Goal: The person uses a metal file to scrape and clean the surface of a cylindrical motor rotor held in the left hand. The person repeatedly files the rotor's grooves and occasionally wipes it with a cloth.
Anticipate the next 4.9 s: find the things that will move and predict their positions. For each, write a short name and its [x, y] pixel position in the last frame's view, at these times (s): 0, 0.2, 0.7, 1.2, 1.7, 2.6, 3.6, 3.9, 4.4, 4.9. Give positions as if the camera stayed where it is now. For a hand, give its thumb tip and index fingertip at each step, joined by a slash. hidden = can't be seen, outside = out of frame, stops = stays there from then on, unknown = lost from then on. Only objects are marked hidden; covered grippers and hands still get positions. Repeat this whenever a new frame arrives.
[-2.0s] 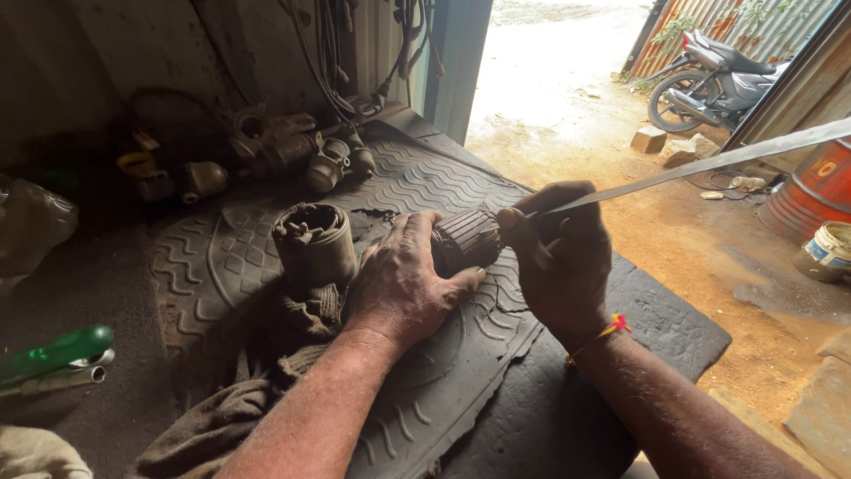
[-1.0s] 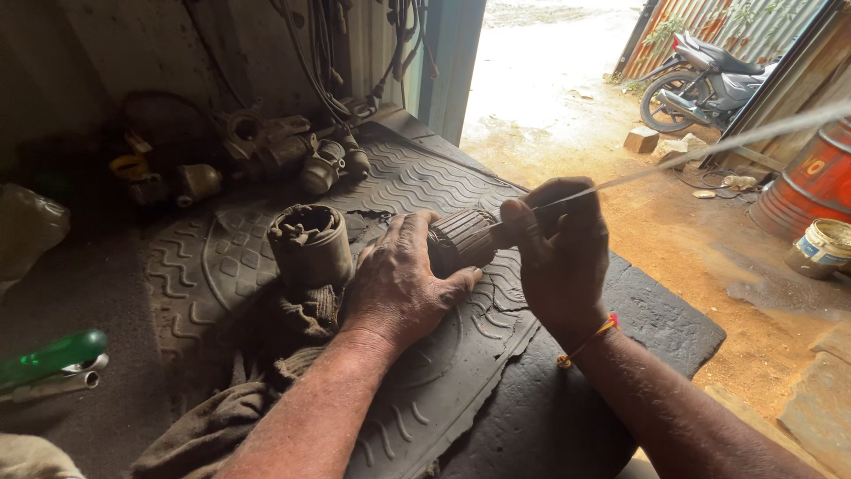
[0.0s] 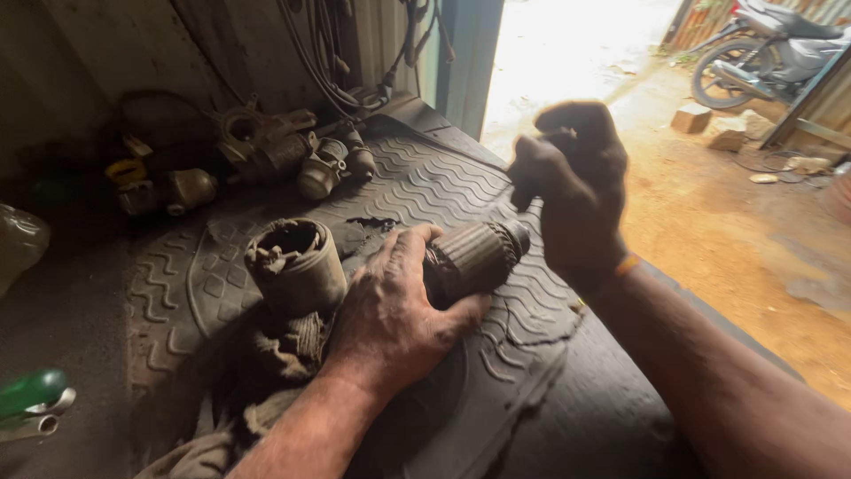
long flat metal blade: [609, 98] [628, 102] [633, 108] [600, 115] [577, 124] [574, 122] [544, 140] [568, 128] [573, 115] [566, 117]
left hand: [485, 302]/[438, 238] [480, 302]/[435, 231] [478, 320]/[431, 251] [481, 317]/[433, 239] [483, 311]/[433, 233] [482, 312]/[435, 235] [490, 308]/[433, 234] stops
right hand: [530, 131]/[543, 119] [547, 143]/[566, 123] [572, 143]/[574, 121] [546, 167]/[545, 148] [525, 168]/[527, 157] [520, 172]/[527, 166] [483, 202]/[496, 189] [498, 189]/[517, 176] [499, 183]/[520, 176] [501, 181]/[518, 174]

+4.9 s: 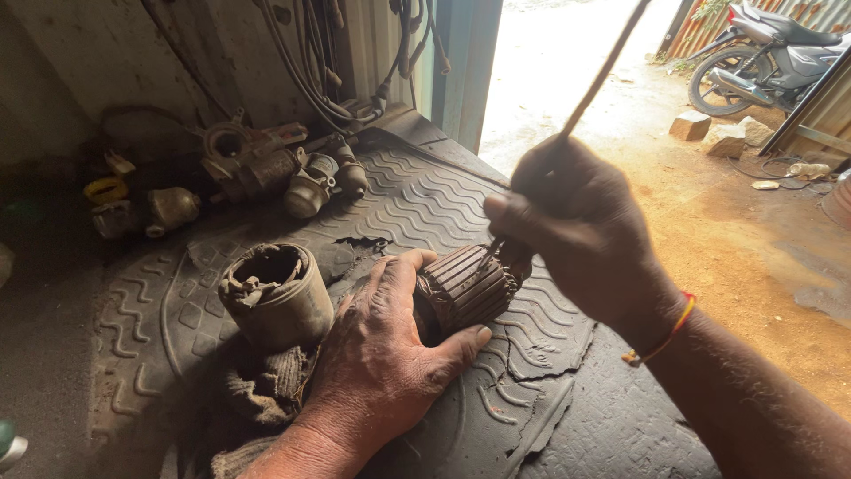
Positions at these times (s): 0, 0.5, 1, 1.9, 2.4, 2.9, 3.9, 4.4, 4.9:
long flat metal blade: [568, 130] [611, 120] [575, 129] [697, 95] [614, 141] [580, 135] [580, 136] [570, 145] [598, 136]
left hand: [487, 332]/[431, 258] [478, 337]/[433, 257] [482, 335]/[429, 259] [485, 345]/[435, 269] [485, 350]/[433, 271] [486, 344]/[432, 269] [489, 338]/[436, 260] stops
right hand: [499, 199]/[517, 191] [567, 152]/[563, 152] [516, 194]/[523, 187] [631, 114]/[632, 121] [583, 158]/[584, 155] [528, 194]/[532, 188] [509, 205]/[525, 192] [492, 221]/[506, 205] [510, 207]/[536, 198]

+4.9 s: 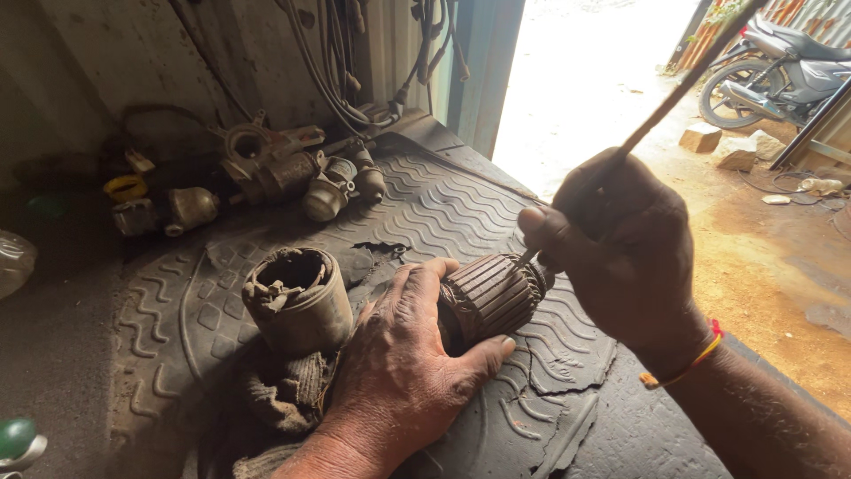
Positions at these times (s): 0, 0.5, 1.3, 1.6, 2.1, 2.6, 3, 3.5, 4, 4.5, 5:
long flat metal blade: [625, 148] [627, 149] [615, 146] [603, 151] [576, 157] [588, 160] [621, 145] [633, 157] [639, 185] [636, 184] [657, 175]
right hand: [532, 217]/[559, 208] [537, 218]/[564, 208] [514, 232]/[544, 215] [508, 234]/[537, 216] [482, 247]/[513, 229] [492, 235]/[514, 223] [550, 198]/[559, 183] [568, 197]/[562, 194] [578, 206]/[570, 203] [570, 210]/[568, 207] [571, 210]/[563, 216]

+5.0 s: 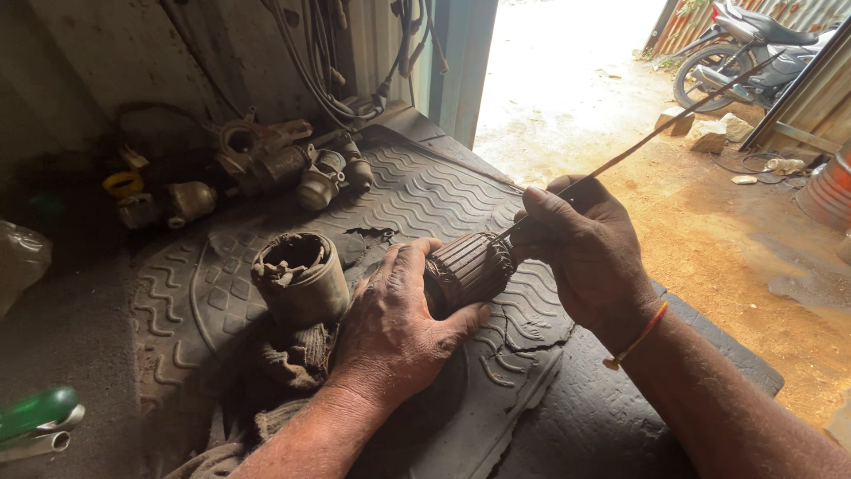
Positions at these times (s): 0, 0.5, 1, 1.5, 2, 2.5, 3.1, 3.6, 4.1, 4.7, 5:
long flat metal blade: [616, 160] [599, 163] [630, 162] [621, 162] [578, 178] [605, 165] [580, 170] [609, 168] [596, 163] [572, 168] [555, 176]
right hand: [542, 193]/[536, 199] [508, 212]/[513, 211] [554, 189]/[553, 194] [542, 197]/[540, 201] [524, 205]/[519, 208] [529, 201]/[531, 202] [517, 213]/[517, 214] [548, 194]/[546, 188] [545, 193]/[538, 186] [513, 214]/[511, 201] [497, 222]/[496, 212]

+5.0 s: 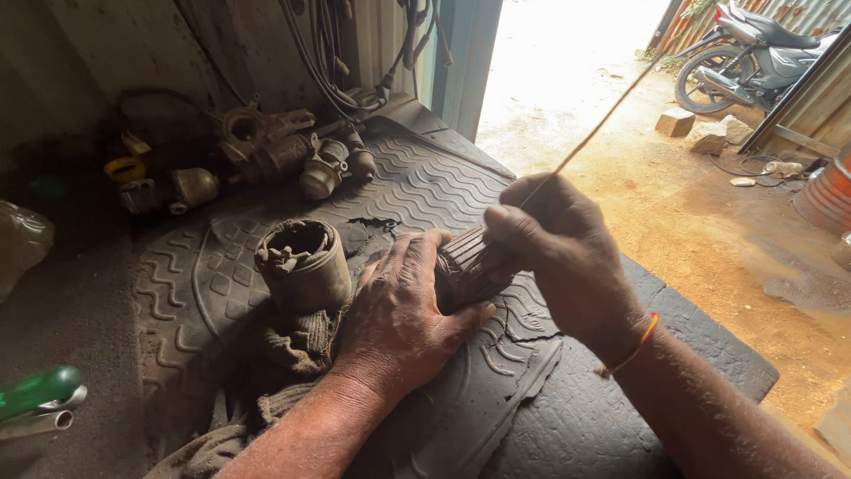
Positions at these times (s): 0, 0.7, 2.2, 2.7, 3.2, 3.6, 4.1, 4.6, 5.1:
long flat metal blade: [558, 169] [601, 159] [625, 131] [606, 135] [663, 131] [640, 150] [624, 154] [621, 148] [593, 157]
right hand: [500, 213]/[499, 205] [546, 189]/[542, 182] [535, 185]/[539, 191] [523, 193]/[523, 190] [562, 173]/[559, 173] [564, 192]/[560, 167] [553, 189]/[553, 167] [551, 190]/[546, 172] [538, 196]/[530, 178]

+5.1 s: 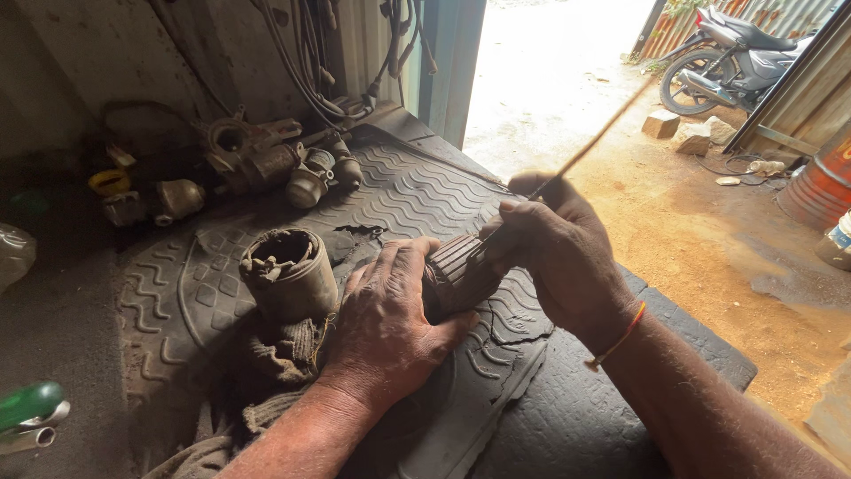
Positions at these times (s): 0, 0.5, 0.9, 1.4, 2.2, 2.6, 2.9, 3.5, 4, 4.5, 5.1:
long flat metal blade: [574, 161] [597, 158] [607, 152] [599, 144] [600, 146] [610, 157] [601, 159] [587, 164] [592, 165] [587, 166] [602, 156]
right hand: [522, 200]/[514, 183] [537, 195]/[534, 176] [540, 190]/[535, 172] [522, 198]/[526, 177] [526, 199]/[524, 177] [557, 184]/[557, 161] [547, 187]/[540, 168] [541, 186]/[536, 173] stops

